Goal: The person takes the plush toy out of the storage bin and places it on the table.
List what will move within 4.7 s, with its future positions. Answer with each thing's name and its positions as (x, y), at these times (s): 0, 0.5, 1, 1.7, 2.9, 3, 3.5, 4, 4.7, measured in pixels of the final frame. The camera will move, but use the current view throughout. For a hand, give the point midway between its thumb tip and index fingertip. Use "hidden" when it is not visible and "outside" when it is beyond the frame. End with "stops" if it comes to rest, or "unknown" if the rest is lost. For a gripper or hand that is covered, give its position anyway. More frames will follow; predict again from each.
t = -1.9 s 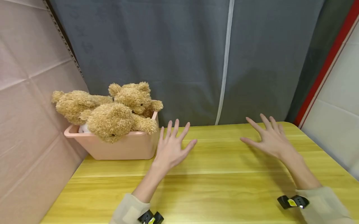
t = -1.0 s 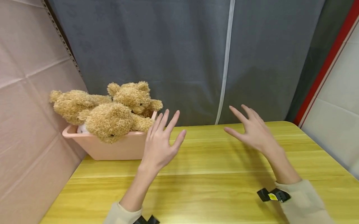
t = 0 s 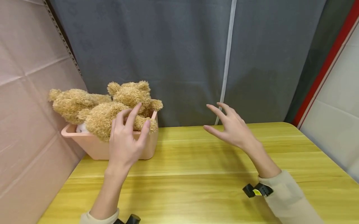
pink plastic storage bin: (107, 144) (107, 144) (107, 144) (117, 143) (106, 144) (105, 144) (96, 144) (87, 144) (85, 143)
left hand: (144, 113) (122, 111) (91, 110) (69, 122) (69, 128) stops
right hand: (206, 118) (195, 112) (180, 115) (166, 113) (130, 115) (128, 115) (107, 116) (99, 120) (103, 116)

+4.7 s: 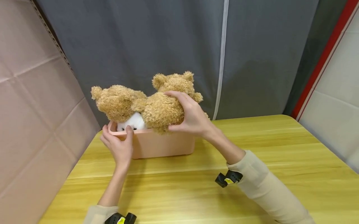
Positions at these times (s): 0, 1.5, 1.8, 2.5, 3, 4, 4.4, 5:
tan teddy bear: (164, 112) (207, 69) (231, 61) (245, 80) (232, 110) (223, 118) (224, 120) (222, 125)
right hand: (166, 110) (239, 53) (262, 45) (265, 58) (243, 81) (229, 91) (228, 93) (224, 104)

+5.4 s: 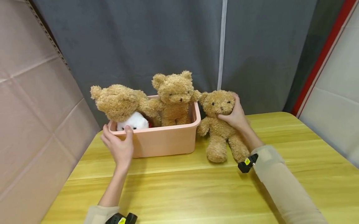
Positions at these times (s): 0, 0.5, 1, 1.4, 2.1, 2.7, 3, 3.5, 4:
tan teddy bear: (175, 100) (175, 100) (175, 100) (175, 100) (175, 100) (173, 101) (171, 102) (172, 103) (182, 95)
right hand: (225, 103) (225, 100) (223, 93) (212, 91) (187, 91) (172, 92) (172, 95) (176, 95) (193, 89)

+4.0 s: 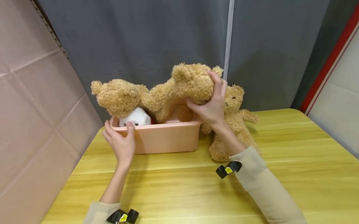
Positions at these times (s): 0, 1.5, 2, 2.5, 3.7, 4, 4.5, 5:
tan teddy bear: (184, 91) hidden hidden (307, 82) (276, 107) (272, 109) stops

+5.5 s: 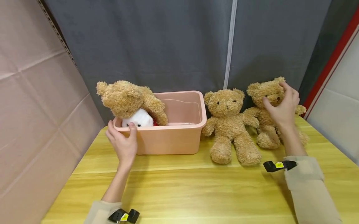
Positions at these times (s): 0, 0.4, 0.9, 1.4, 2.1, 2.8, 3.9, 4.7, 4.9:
tan teddy bear: (130, 100) (130, 100) (130, 100) (130, 100) (130, 100) (130, 100) (121, 100) (136, 97) (138, 97)
right hand: (275, 89) (267, 88) (236, 96) (208, 104) (180, 105) (154, 104) (118, 100) (136, 100) (138, 97)

